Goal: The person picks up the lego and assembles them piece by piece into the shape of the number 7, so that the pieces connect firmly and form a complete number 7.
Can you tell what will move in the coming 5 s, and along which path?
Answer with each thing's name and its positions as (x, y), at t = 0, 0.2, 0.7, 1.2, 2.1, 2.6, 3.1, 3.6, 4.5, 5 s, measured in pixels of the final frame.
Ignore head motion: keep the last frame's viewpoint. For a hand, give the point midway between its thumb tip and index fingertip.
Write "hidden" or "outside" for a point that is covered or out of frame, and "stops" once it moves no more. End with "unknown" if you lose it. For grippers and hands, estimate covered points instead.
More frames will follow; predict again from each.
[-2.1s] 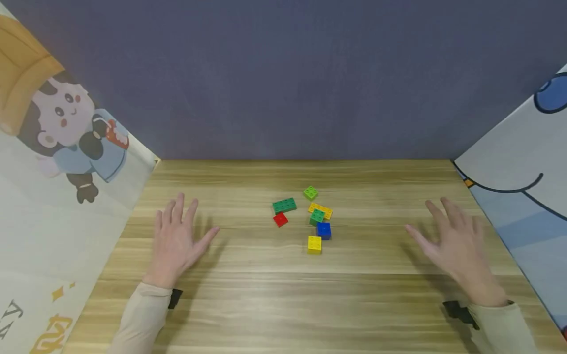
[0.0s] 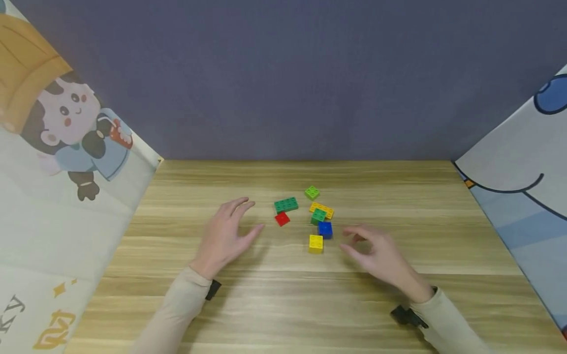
yellow square lego brick: (316, 244) (316, 244) (316, 244) (312, 250) (318, 257) (331, 243) (336, 242) (339, 242) (338, 231) (333, 230)
left hand: (260, 216) (270, 219) (287, 231) (301, 232) (318, 237) (328, 222) (327, 222) (323, 234) stops
right hand: (345, 242) (336, 246) (321, 255) (319, 255) (324, 261) (337, 244) (343, 243) (346, 243) (346, 232) (341, 231)

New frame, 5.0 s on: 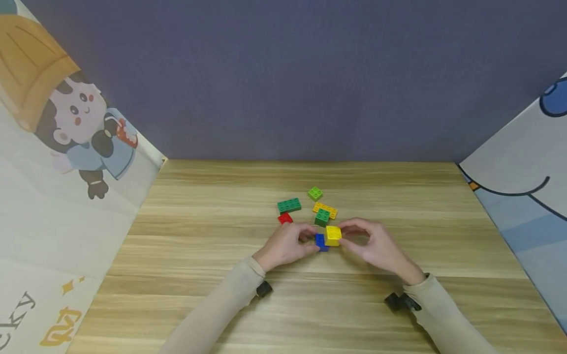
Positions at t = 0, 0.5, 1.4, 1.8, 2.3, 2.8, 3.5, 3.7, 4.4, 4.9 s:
right hand: (341, 237) (337, 238) (329, 241) stops

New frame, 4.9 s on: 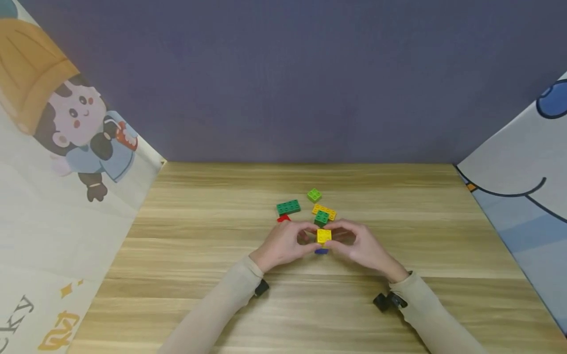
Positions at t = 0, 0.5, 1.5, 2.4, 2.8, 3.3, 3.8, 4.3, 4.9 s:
right hand: (327, 238) (334, 221) (327, 219) (326, 220) (327, 219) (329, 217) (333, 217) (336, 216) (340, 218)

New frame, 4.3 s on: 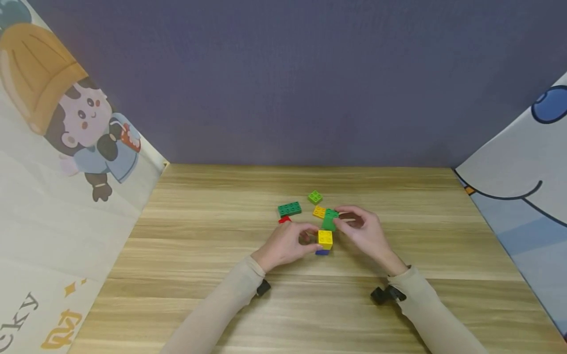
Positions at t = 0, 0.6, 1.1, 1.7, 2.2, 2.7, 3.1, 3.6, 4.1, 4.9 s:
green square lego brick: (330, 219) (333, 221) (332, 228) stops
right hand: (337, 217) (341, 219) (341, 227) (339, 233) (334, 234) stops

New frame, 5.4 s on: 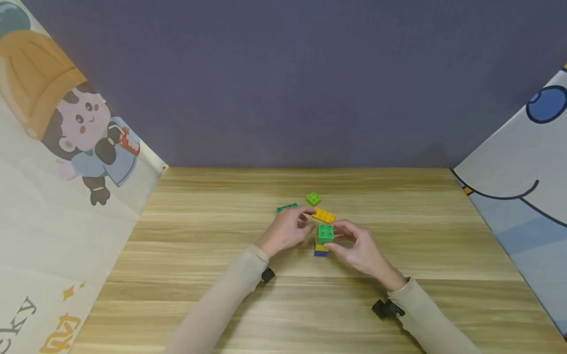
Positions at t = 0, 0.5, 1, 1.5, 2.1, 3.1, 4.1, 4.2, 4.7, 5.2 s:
long yellow lego plate: (323, 215) (323, 215) (323, 216) (324, 216) (325, 217) (324, 218) (317, 216) (316, 215) (311, 215) (307, 217)
left hand: (318, 220) (322, 216) (326, 215) (329, 216) (327, 218) (326, 218) (320, 217) (319, 218) (313, 218) (309, 222)

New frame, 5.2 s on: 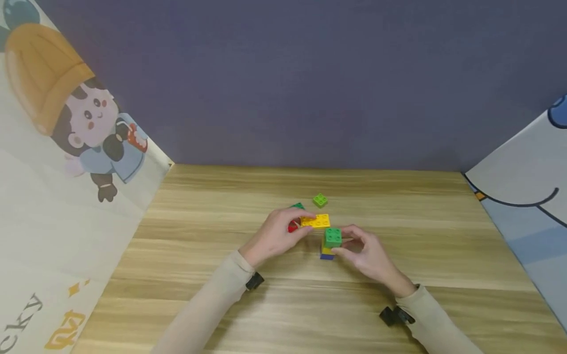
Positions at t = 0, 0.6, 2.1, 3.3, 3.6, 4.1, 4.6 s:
long yellow lego plate: (315, 220) (325, 226) (330, 231) stops
left hand: (317, 225) (325, 232) (331, 239) stops

